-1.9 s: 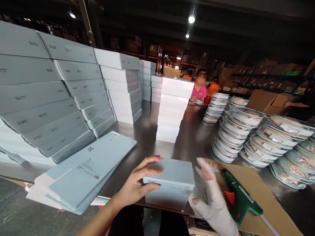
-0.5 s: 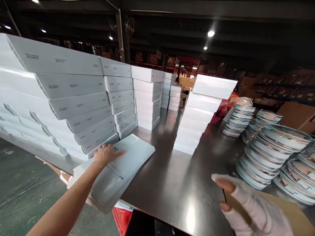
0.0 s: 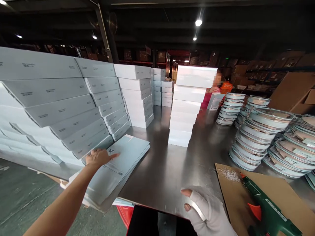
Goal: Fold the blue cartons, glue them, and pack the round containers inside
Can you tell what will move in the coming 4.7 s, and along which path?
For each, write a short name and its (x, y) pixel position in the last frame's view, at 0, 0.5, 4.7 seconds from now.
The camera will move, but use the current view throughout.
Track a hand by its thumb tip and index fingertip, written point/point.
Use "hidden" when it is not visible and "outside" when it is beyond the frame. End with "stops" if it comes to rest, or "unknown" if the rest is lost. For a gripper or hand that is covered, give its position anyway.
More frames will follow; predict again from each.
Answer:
light blue carton: (114, 165) (155, 174) (187, 229)
green hot glue gun: (268, 208) (268, 208) outside
left hand: (117, 149)/(113, 147) (125, 173)/(122, 157) (173, 230)/(175, 206)
right hand: (188, 205)/(182, 192) (191, 191)/(183, 160) outside

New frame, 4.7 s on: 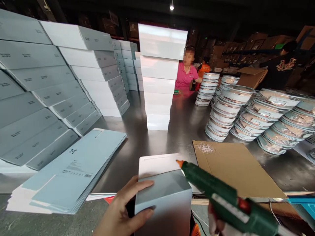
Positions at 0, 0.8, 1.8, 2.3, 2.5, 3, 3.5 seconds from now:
light blue carton: (163, 200) (162, 206) (162, 187) (136, 166) (154, 162) (163, 168) (153, 167)
green hot glue gun: (226, 200) (229, 169) stops
round clear container with blue trim: (237, 94) (237, 94) (237, 94) (237, 87) (223, 100) (162, 156) (150, 157)
left hand: (150, 204)/(152, 183) (141, 203)/(136, 185) unknown
right hand: (222, 195)/(211, 198) (181, 211)/(180, 181) (209, 163)/(193, 164) (249, 81)/(248, 81) unknown

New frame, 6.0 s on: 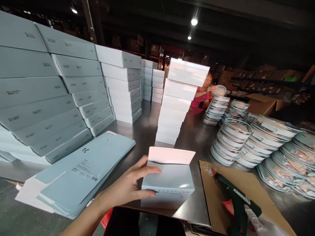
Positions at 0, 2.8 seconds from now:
light blue carton: (167, 182) (178, 133)
left hand: (153, 192)/(161, 175) (133, 181)/(135, 181)
right hand: (241, 196)/(242, 203) (181, 143)/(179, 138)

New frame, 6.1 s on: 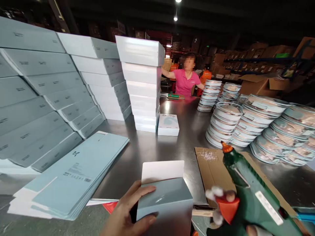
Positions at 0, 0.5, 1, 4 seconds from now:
light blue carton: (164, 200) (164, 200) (161, 205) (169, 182)
round clear container with blue trim: (229, 110) (229, 110) (229, 110) (175, 165)
left hand: (151, 212)/(155, 189) (161, 221)/(161, 193) (148, 220)/(151, 194) (141, 191)/(151, 155)

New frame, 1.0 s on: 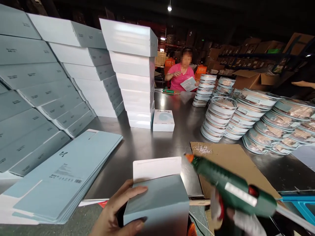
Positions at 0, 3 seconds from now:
light blue carton: (157, 200) (165, 177)
round clear container with blue trim: (223, 106) (167, 160)
left hand: (143, 217)/(146, 190) (134, 189)/(145, 152)

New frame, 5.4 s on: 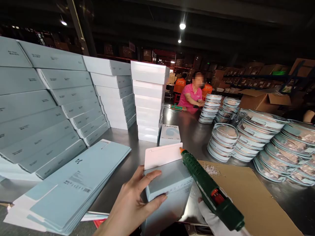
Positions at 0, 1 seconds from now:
light blue carton: (167, 180) (158, 193)
green hot glue gun: (212, 190) (219, 186)
left hand: (161, 193)/(163, 175) (145, 201)/(144, 184)
right hand: (206, 200)/(203, 198) (178, 214)/(173, 189)

